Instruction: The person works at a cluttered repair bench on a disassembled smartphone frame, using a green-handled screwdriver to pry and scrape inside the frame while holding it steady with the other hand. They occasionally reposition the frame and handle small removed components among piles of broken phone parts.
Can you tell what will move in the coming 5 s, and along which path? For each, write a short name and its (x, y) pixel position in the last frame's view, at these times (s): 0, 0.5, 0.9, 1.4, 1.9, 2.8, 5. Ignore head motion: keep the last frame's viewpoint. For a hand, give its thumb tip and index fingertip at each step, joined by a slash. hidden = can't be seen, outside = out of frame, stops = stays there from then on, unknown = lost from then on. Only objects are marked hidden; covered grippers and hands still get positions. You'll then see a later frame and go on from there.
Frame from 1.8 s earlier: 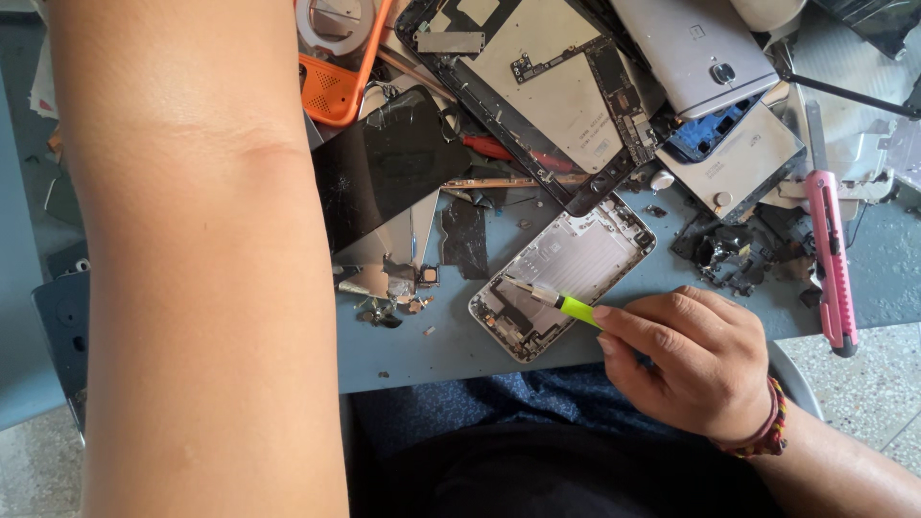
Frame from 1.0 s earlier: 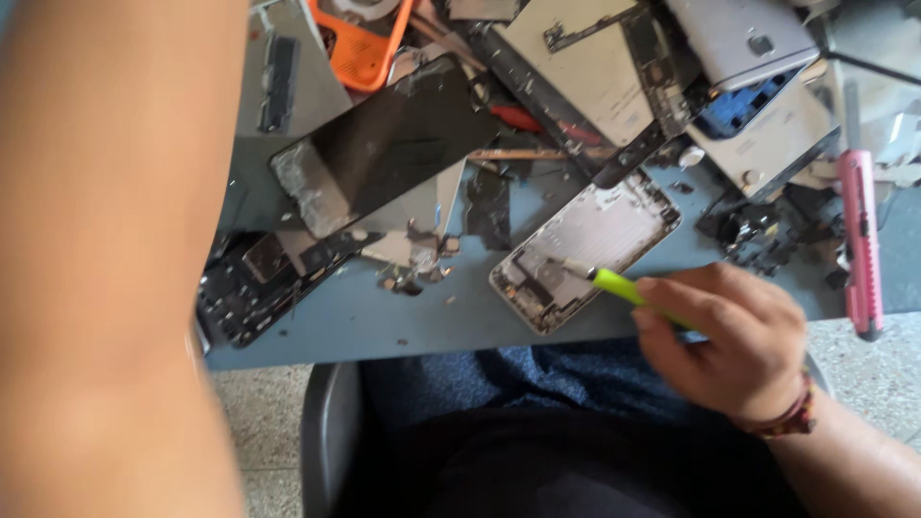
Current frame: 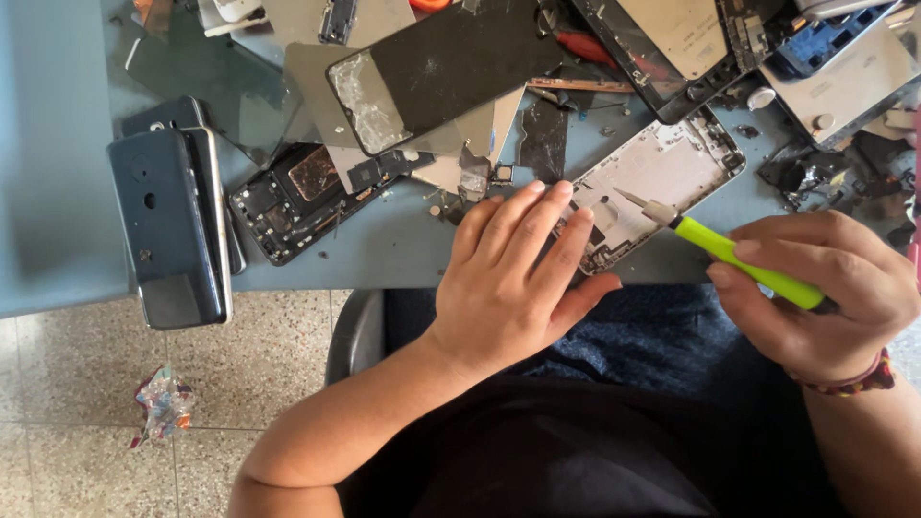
green-handled screwdriver: (719, 248) (759, 269) (747, 283) (739, 285) (708, 278) (671, 255) (647, 268)
right hand: (716, 261)/(750, 238) (739, 279)/(794, 264) (707, 282)/(751, 277) (699, 275)/(734, 263) (672, 275)/(707, 264) (648, 266)/(667, 254) (631, 274)/(642, 263)

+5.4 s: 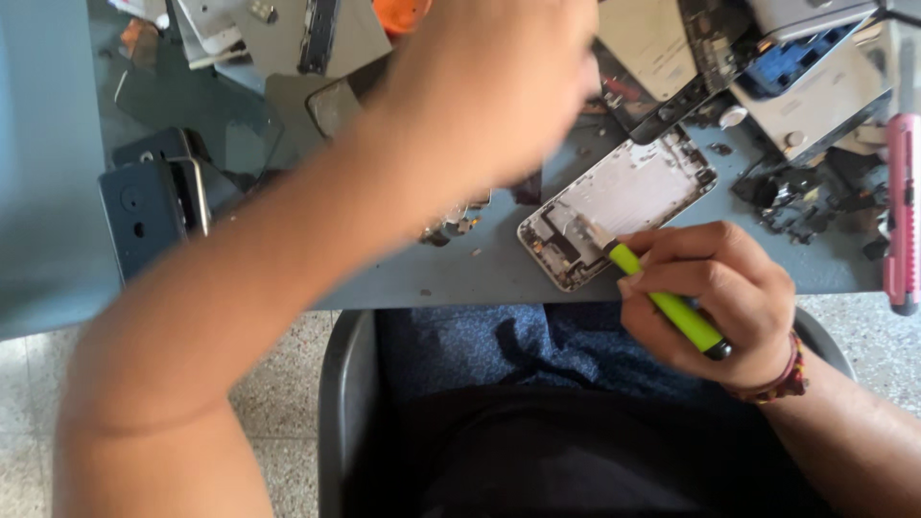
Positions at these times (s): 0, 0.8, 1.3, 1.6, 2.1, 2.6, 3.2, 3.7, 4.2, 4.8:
green-handled screwdriver: (645, 279) (703, 278) (851, 212) (833, 237) (797, 255) (793, 249) (760, 272) (756, 279) (757, 299) (756, 262)
silver smartphone frame: (616, 206) (615, 213) (602, 219) stops
left hand: (604, 98)/(569, 70) (577, 300)/(536, 203) (576, 303)/(532, 199) (575, 300)/(533, 206) (575, 301)/(539, 211) (573, 301)/(540, 214) (614, 320)/(615, 274) (609, 319)/(608, 292) (606, 314)/(604, 290) (605, 319)/(603, 286)
right hand: (627, 284)/(643, 275) (681, 274)/(716, 246) (887, 234)/(842, 233) (862, 246)/(838, 248) (814, 257)/(807, 246) (829, 262)/(812, 245) (815, 272)/(817, 250) (804, 279)/(814, 247) (799, 308)/(827, 276) (812, 260)/(812, 249)

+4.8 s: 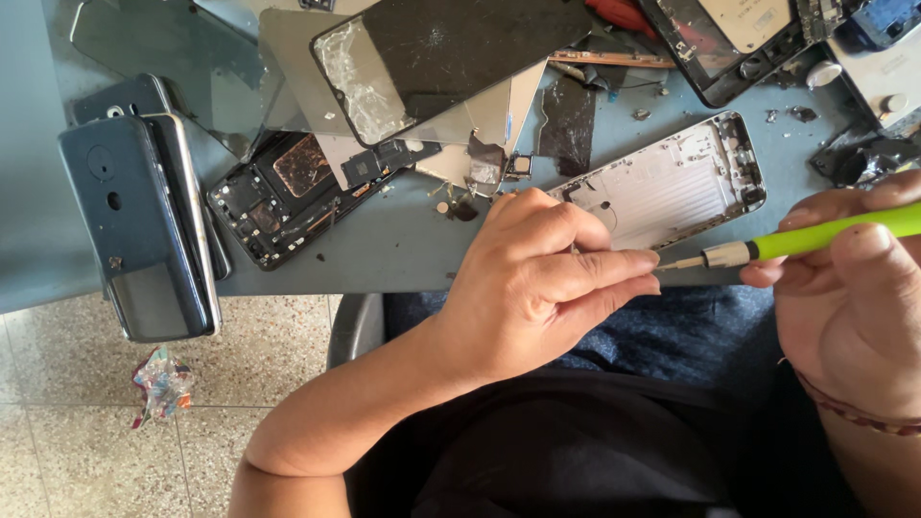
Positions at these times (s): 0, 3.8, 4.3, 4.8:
green-handled screwdriver: (800, 240) (780, 239) (819, 225) (879, 186)
right hand: (866, 240)/(867, 227) (782, 246)/(850, 212) (828, 232)/(886, 195) outside/(910, 189)

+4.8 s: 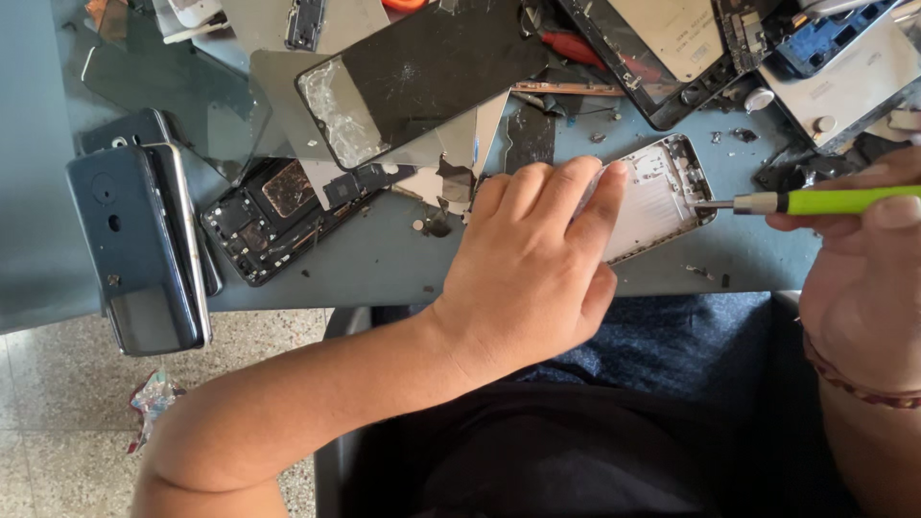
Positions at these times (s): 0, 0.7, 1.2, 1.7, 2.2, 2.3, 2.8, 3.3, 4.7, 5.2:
green-handled screwdriver: (832, 201) (788, 238) (794, 237) (781, 273) (782, 273) (785, 272) (782, 271) (781, 270) (786, 238) (786, 245)
left hand: (594, 266)/(609, 171) (559, 246)/(580, 219) (605, 266)/(614, 238) (629, 283)/(632, 263) (635, 284)/(636, 268) (635, 283)/(633, 264) (638, 281)/(624, 276) (635, 279)/(624, 271) unknown
right hand: (883, 209)/(860, 203) (810, 242)/(842, 220) (822, 254)/(852, 222) (825, 286)/(859, 249) (818, 282)/(858, 251) (822, 282)/(861, 251) (814, 279)/(861, 236) (817, 280)/(855, 251) (791, 237)/(847, 227) (787, 246)/(851, 226)

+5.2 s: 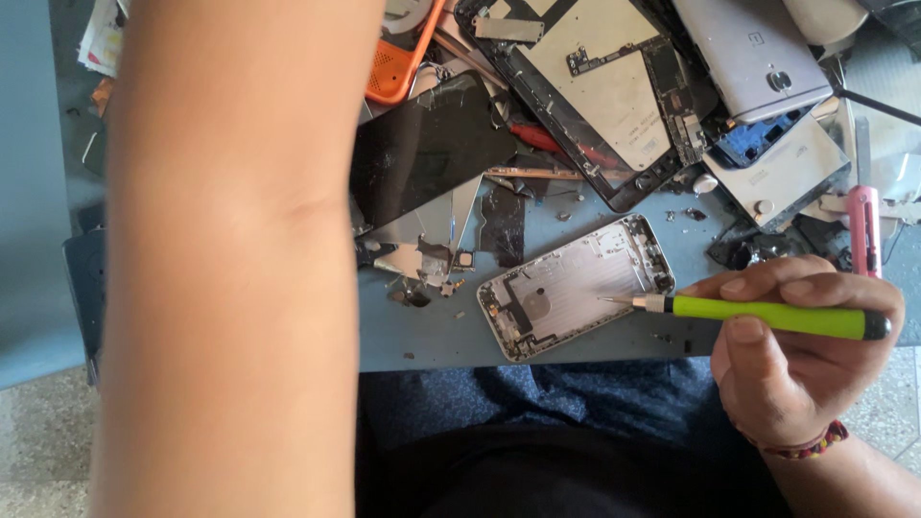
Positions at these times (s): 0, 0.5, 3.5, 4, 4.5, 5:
green-handled screwdriver: (748, 312) (759, 286) (740, 314) (740, 310) (763, 288) (763, 274)
right hand: (749, 314)/(804, 296) (770, 292)/(808, 276) (734, 319)/(828, 286) (732, 316)/(825, 286) (759, 299)/(855, 247) (775, 280)/(808, 254)

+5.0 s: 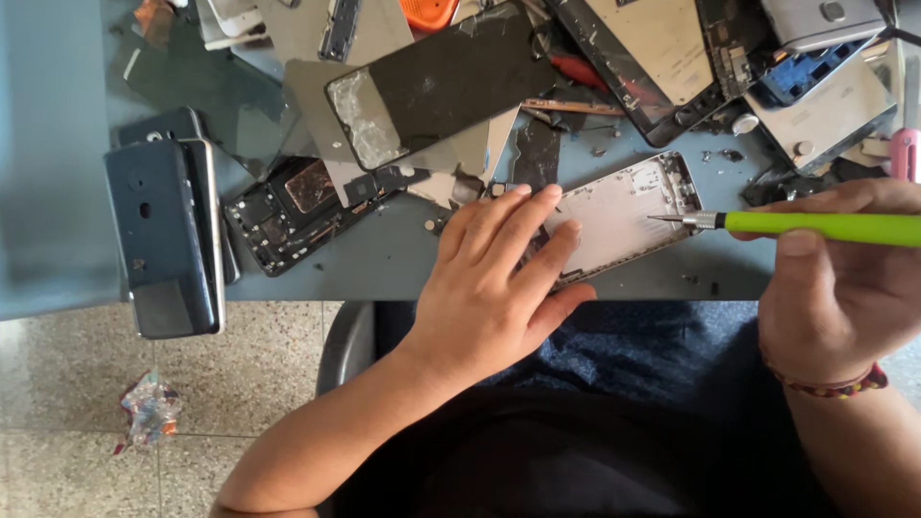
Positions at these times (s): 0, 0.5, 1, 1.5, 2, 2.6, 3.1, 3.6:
green-handled screwdriver: (792, 224) (806, 200) (763, 228) (728, 256) (721, 260) (718, 275) stops
left hand: (593, 290)/(577, 223) (594, 295)/(564, 199) (590, 291)/(571, 236) (583, 302)/(577, 267) (575, 296)/(576, 274) (569, 297)/(568, 278) (567, 298)/(567, 279) (566, 297)/(568, 271)
right hand: (803, 230)/(841, 205) (821, 219)/(831, 202) (797, 239)/(803, 211) (754, 261)/(826, 178) (749, 267)/(765, 242) (742, 285)/(749, 264) (728, 287)/(738, 255) (737, 289)/(745, 261)

